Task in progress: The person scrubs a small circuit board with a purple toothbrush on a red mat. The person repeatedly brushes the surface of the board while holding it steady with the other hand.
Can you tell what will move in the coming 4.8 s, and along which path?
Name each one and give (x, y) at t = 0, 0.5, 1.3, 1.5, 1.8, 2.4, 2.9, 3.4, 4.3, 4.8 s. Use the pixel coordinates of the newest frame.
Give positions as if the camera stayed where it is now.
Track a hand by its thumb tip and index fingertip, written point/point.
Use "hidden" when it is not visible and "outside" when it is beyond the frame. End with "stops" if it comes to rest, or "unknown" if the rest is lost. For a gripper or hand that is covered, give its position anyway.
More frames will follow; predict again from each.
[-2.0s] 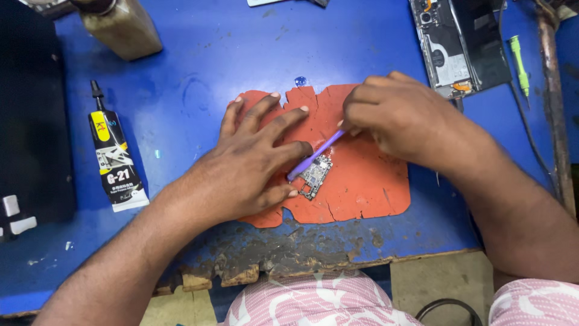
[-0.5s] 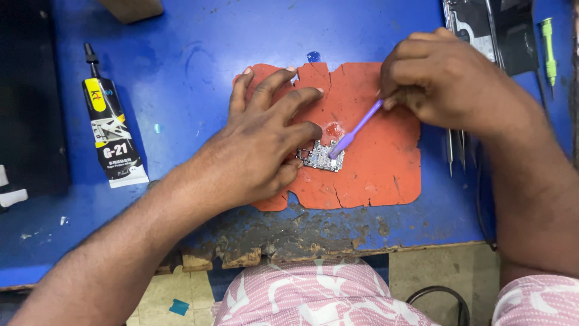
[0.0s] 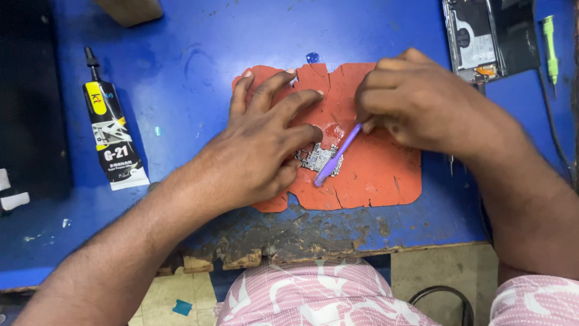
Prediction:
purple toothbrush: (342, 150) (361, 132) (339, 156) (347, 134) (344, 132) (354, 125) (350, 131) (337, 153) (359, 118) (336, 142)
left hand: (287, 165)/(312, 142) (286, 166)/(313, 141) (285, 167)/(313, 143) (283, 169)/(311, 143) (286, 166)/(312, 141) (298, 177)/(302, 137) (295, 172)/(310, 151) (301, 174)/(306, 152) (292, 168)/(303, 151) (295, 168)/(304, 148)
right hand: (388, 116)/(378, 117) (390, 111)/(382, 109) (378, 122)/(373, 119) (383, 112)/(372, 107) (372, 115)/(369, 109) (394, 104)/(387, 99) (389, 111)/(384, 101) (387, 118)/(373, 118) (394, 97)/(387, 93) (386, 109)/(382, 110)

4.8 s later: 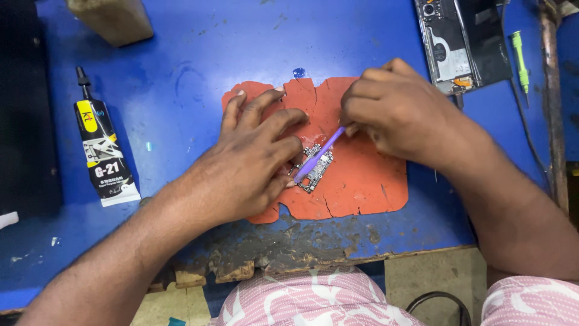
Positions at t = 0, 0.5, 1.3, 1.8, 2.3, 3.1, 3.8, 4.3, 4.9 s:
purple toothbrush: (323, 151) (335, 133) (326, 160) (347, 140) (336, 153) (325, 157) (333, 128) (335, 126) (339, 129)
right hand: (370, 119)/(366, 120) (370, 114)/(364, 113) (372, 129)/(360, 130) (380, 118)/(368, 118) (389, 128)/(368, 130) (371, 126)/(361, 127) (370, 107)/(362, 111) (379, 101)/(370, 107) (380, 102)/(370, 110)

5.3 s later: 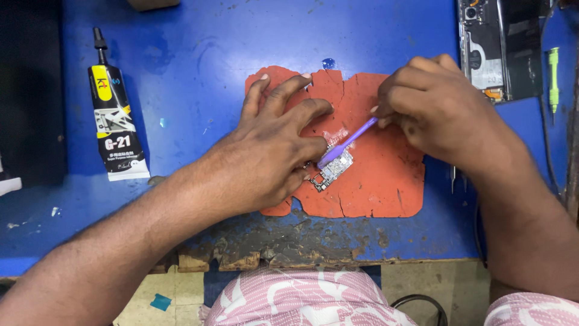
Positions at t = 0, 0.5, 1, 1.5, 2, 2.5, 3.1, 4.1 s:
purple toothbrush: (350, 140) (384, 117) (358, 145) (346, 149) (353, 131) (345, 145) (341, 149) (344, 141)
small circuit board: (331, 167) (332, 163) (331, 157) (329, 155) (329, 158) stops
right hand: (403, 109)/(391, 112) (413, 97)/(422, 84) (406, 119)/(394, 119) (396, 123)/(386, 124) (388, 111)/(384, 113) (397, 119)/(388, 122) (388, 117)/(386, 120) (394, 109)/(390, 111)

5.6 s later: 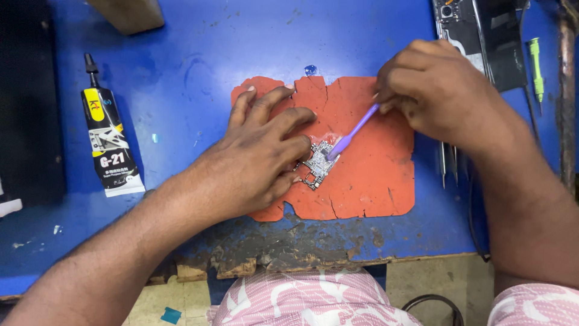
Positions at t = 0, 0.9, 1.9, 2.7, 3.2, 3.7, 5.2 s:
purple toothbrush: (356, 129) (334, 163) (332, 148) (338, 141) (344, 132) (331, 155) (347, 147)
right hand: (385, 109)/(381, 105) (387, 130)/(376, 132) (385, 121)/(372, 123) (380, 115)/(370, 116) (376, 111)/(373, 109) (384, 121)/(375, 120) (384, 128)/(375, 122)

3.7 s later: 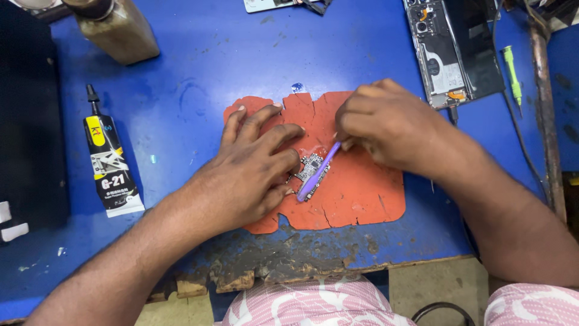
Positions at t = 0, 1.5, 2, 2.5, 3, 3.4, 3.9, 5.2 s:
purple toothbrush: (322, 168) (336, 159) (336, 153) (323, 166) (333, 151) (321, 162) (336, 139) (340, 143)
right hand: (371, 133)/(361, 132) (370, 140)/(361, 135) (369, 133)/(360, 131) (370, 137)/(360, 137) (360, 129)/(353, 127) (368, 130)/(358, 135) (365, 117)/(363, 119) (367, 125)/(364, 121)

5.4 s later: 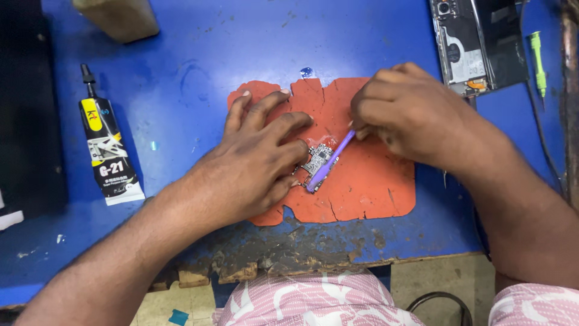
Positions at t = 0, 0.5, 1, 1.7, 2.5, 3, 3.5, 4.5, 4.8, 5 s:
purple toothbrush: (335, 157) (355, 131) (338, 160) (336, 146) (338, 144) (343, 139) (340, 161) (332, 157) (335, 141) (343, 129)
right hand: (384, 122)/(375, 121) (386, 111)/(383, 105) (389, 129)/(379, 131) (387, 112)/(379, 118) (386, 121)/(373, 121) (390, 117)/(375, 117) (400, 139)/(386, 137) (380, 119)/(369, 124) (384, 109)/(374, 114) (382, 109)/(376, 109)

